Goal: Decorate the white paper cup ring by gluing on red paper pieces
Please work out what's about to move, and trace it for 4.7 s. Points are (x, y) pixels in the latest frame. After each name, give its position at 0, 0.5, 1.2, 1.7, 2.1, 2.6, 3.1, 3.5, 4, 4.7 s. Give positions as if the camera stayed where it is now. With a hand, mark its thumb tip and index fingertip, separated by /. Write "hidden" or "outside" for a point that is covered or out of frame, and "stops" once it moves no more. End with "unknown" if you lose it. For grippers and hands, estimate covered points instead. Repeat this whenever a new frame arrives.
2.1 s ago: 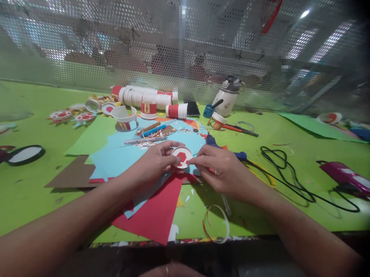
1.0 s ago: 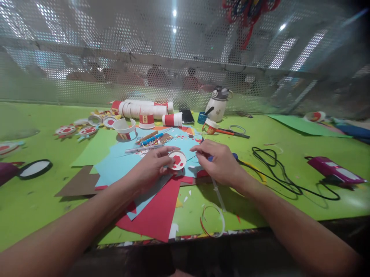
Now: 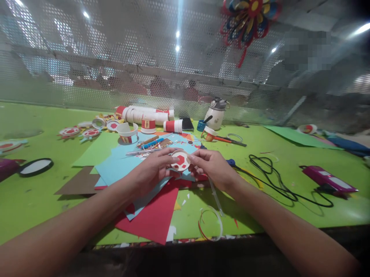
white paper cup ring with red hexagon: (180, 161) (177, 162) (178, 160) (178, 156) (176, 157) (168, 149) (154, 137) (155, 138) (172, 152) (174, 156)
left hand: (183, 160)/(186, 153) (188, 168)/(186, 151) (178, 155)/(184, 153) (179, 151)/(183, 154) (180, 155)/(181, 156) (171, 148)/(171, 146) (156, 138)/(155, 137) (156, 139)/(157, 137) (171, 151)/(173, 144) (173, 158)/(177, 147)
right hand: (186, 157)/(189, 164) (182, 160)/(187, 166) (184, 157)/(188, 163) (183, 156)/(185, 162) (180, 159)/(182, 167) (200, 144)/(200, 150) (211, 136)/(210, 141) (204, 145)/(205, 151) (216, 164)/(213, 160) (216, 164)/(212, 160)

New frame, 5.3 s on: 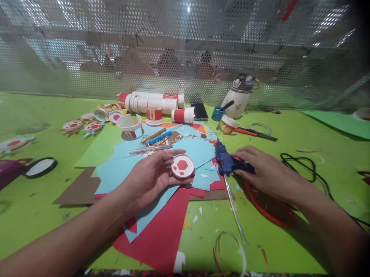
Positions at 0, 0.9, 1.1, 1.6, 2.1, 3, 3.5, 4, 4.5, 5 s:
blue hot glue gun: (225, 161) (236, 156) (252, 149) (251, 163) (240, 168) stops
left hand: (175, 156)/(184, 152) (177, 169)/(187, 152) (179, 171)/(186, 152) (188, 173)/(188, 148) (191, 171)/(188, 148) (192, 170)/(189, 148) stops
right hand: (237, 169)/(230, 160) (247, 165)/(238, 153) (254, 159)/(246, 146) (253, 175)/(242, 186) (244, 181)/(237, 190) (245, 182)/(244, 192) (244, 183)/(249, 195) (244, 182)/(249, 195) (245, 183)/(251, 195) (243, 185)/(244, 193)

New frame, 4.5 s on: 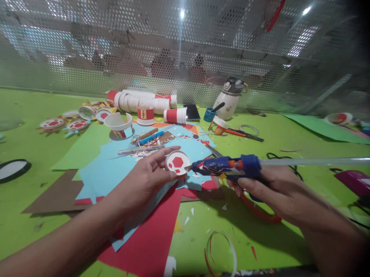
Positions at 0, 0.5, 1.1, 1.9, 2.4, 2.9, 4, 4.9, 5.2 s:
white paper cup ring with red hexagon: (178, 162) (177, 163) (175, 161) (180, 164) (177, 168) (178, 169) (179, 176) (179, 175) (179, 167)
blue hot glue gun: (231, 166) (230, 168) (243, 163) (228, 161) stops
left hand: (185, 170)/(182, 147) (186, 170)/(184, 149) (180, 172)/(180, 147) (188, 175)/(184, 146) (194, 182)/(194, 160) (197, 185)/(197, 165) (192, 193)/(190, 181) (189, 191)/(195, 171) (190, 176)/(189, 155)
right hand: (235, 181)/(241, 193) (234, 183)/(234, 191) (242, 175)/(229, 173) (232, 155)/(227, 156) (181, 165)/(180, 172) (183, 164)/(181, 171) (182, 174)/(186, 180) (182, 171)/(184, 177) (193, 167)/(191, 172)

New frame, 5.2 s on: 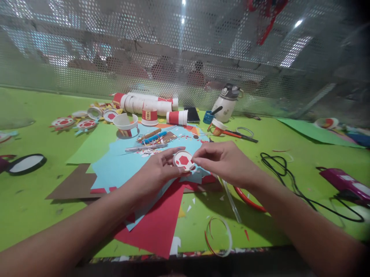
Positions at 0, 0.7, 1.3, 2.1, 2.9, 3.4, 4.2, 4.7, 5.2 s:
left hand: (193, 168)/(191, 151) (191, 167)/(184, 148) (193, 171)/(186, 150) (196, 176)/(191, 154) (194, 175)/(189, 154) (194, 175)/(189, 154) (193, 172)/(187, 153) stops
right hand: (195, 161)/(194, 166) (196, 159)/(193, 164) (198, 163)/(194, 166) (198, 168)/(195, 172) (198, 169)/(194, 173) (197, 170)/(195, 173) (199, 162)/(197, 168) (196, 166)/(194, 173) (200, 164)/(192, 167)

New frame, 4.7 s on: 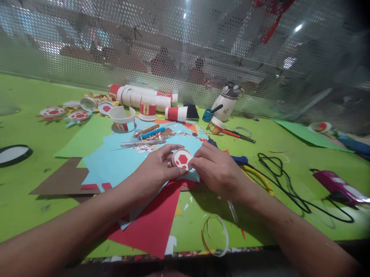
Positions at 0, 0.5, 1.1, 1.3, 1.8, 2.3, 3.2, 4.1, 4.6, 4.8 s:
white paper cup ring with red hexagon: (183, 160) (183, 159) (183, 159) (183, 160) (181, 157) (180, 154) (185, 157) (187, 159) (183, 153) (181, 152)
left hand: (192, 169)/(186, 148) (192, 168)/(186, 148) (192, 169)/(188, 147) (192, 169)/(187, 147) (191, 166)/(184, 146) (191, 162)/(181, 143) (193, 169)/(185, 146) (191, 169)/(190, 148) (191, 163)/(183, 141) (190, 161)/(181, 140)
right hand: (195, 164)/(192, 170) (199, 162)/(191, 164) (196, 166)/(191, 169) (198, 166)/(191, 170) (197, 165)/(190, 171) (199, 159)/(190, 159) (198, 153)/(203, 144) (192, 161)/(191, 152) (207, 153)/(206, 137) (205, 161)/(199, 140)

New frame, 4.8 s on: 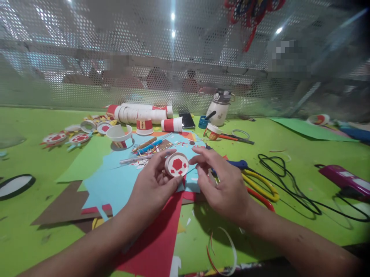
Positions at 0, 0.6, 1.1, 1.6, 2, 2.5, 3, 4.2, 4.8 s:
left hand: (186, 174)/(176, 153) (180, 176)/(177, 154) (179, 176)/(175, 155) (178, 175)/(173, 153) (177, 176)/(174, 155) (176, 176)/(175, 156) (176, 176)/(176, 157) (178, 176)/(176, 157) (184, 174)/(173, 154)
right hand: (201, 172)/(192, 152) (193, 179)/(190, 151) (193, 179)/(189, 153) (193, 178)/(189, 153) (192, 181)/(188, 153) (189, 184)/(186, 155) (190, 184)/(187, 155) (192, 184)/(185, 154) (200, 158)/(197, 154)

